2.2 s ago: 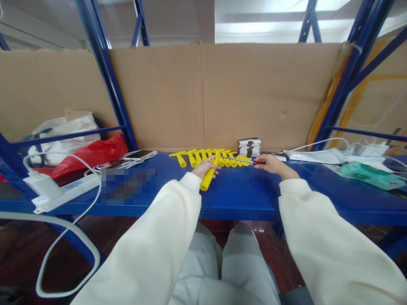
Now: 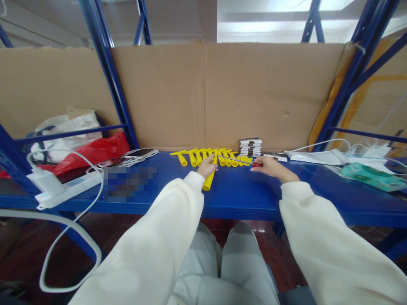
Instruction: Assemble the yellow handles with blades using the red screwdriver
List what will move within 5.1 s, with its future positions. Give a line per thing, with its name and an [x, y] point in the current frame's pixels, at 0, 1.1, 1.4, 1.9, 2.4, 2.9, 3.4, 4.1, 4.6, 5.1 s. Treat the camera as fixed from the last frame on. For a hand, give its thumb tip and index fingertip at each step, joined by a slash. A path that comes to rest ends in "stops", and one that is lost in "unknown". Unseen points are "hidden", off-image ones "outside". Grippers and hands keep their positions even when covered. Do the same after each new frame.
left hand: [217, 166]/[214, 152] [218, 166]/[214, 152] [218, 166]/[215, 152] [217, 166]/[214, 152] [217, 166]/[214, 153] [217, 166]/[214, 153] [217, 166]/[214, 153] [218, 166]/[214, 152] [218, 162]/[217, 151] [215, 166]/[218, 161]

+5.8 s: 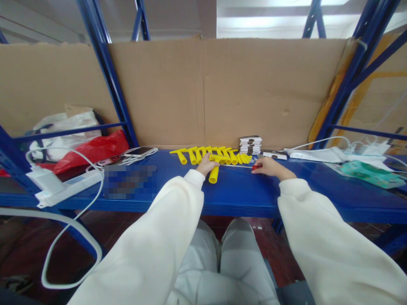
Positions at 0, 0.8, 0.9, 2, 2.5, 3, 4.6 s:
black and white card sleeve: [276, 155] [276, 155] [276, 155] [273, 154] [275, 152] [277, 151] [278, 143]
left hand: [222, 164]/[213, 150] [218, 162]/[214, 152] [215, 161]/[214, 153] [215, 159]/[217, 156] stops
right hand: [250, 172]/[255, 171] [252, 167]/[250, 166] [252, 166]/[250, 163] [274, 156]/[275, 152] unknown

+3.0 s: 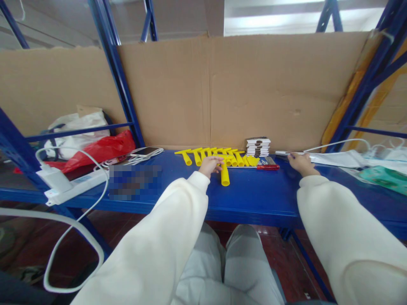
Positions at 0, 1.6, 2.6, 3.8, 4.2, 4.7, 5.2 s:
yellow scraper handle: [225, 170] [224, 169] [225, 173] [223, 168] [212, 155] [204, 155] [212, 155]
black and white card sleeve: [287, 153] [288, 145] [235, 160] [239, 147] [237, 151] [234, 158] [229, 162]
left hand: [221, 163]/[224, 158] [222, 163]/[225, 158] [224, 162]/[219, 152] [229, 166]/[225, 165] [215, 152]/[213, 152] [202, 149]/[202, 150] [210, 149]/[214, 150]
right hand: [287, 154]/[289, 154] [291, 142]/[287, 144] [240, 154]/[246, 155] [244, 147]/[250, 153] [244, 147]/[251, 155] [240, 152]/[249, 159] [236, 158]/[242, 162]

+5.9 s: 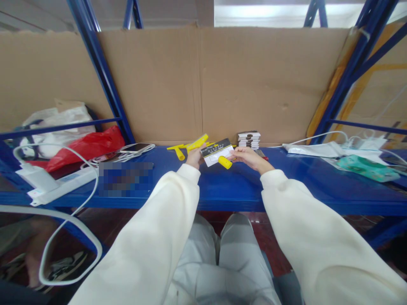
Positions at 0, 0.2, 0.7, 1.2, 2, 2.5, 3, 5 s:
yellow scraper handle: [212, 152] [212, 153] [220, 158] [228, 159] [230, 165] [228, 164] [229, 163] hidden
left hand: [206, 142]/[207, 143] [204, 142]/[204, 143] [206, 141]/[211, 141] [205, 141]/[214, 143] [215, 151]/[213, 148] [209, 153]/[209, 148] [208, 152]/[209, 149] [215, 149]/[221, 155]
right hand: [227, 151]/[232, 155] [227, 152]/[232, 155] [227, 152]/[231, 154] [228, 150]/[229, 149] [228, 154]/[227, 150] [225, 161]/[222, 150] [226, 163]/[222, 152] unknown

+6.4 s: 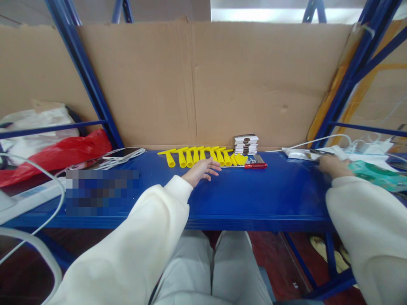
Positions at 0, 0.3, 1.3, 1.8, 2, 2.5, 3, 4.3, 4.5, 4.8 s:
yellow scraper handle: [170, 158] [170, 158] [169, 156] [169, 150] [169, 147] [179, 138] [172, 141] [201, 164] [206, 169] [212, 164]
left hand: [214, 157]/[219, 166] [219, 167]/[221, 170] [179, 161]/[173, 158] unknown
right hand: [321, 163]/[312, 162] [296, 147]/[290, 146] [257, 156]/[251, 157] [256, 156]/[251, 157] [256, 156]/[251, 157] [255, 158]/[251, 160] stops

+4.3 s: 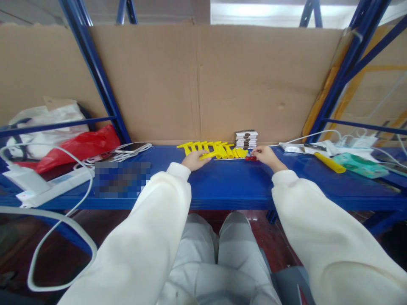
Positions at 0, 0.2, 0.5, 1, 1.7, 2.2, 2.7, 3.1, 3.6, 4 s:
red screwdriver: [244, 159] [244, 159] [244, 159] [244, 159] [256, 161] stops
yellow scraper handle: [207, 156] [211, 160] [216, 156] stops
left hand: [210, 159]/[210, 155] [213, 163]/[212, 161] [215, 161]/[217, 155] [218, 157]/[216, 156] [218, 159]/[217, 158] [218, 158]/[217, 158] [218, 158]/[217, 157] [219, 160]/[218, 158] stops
right hand: [255, 153]/[250, 155] [254, 153]/[249, 155] [254, 153]/[249, 155] [249, 156]/[248, 156] [262, 156]/[268, 154] [257, 153]/[254, 154] [254, 154]/[248, 153] [261, 153]/[259, 153] [258, 153]/[266, 153] [257, 156]/[264, 153]

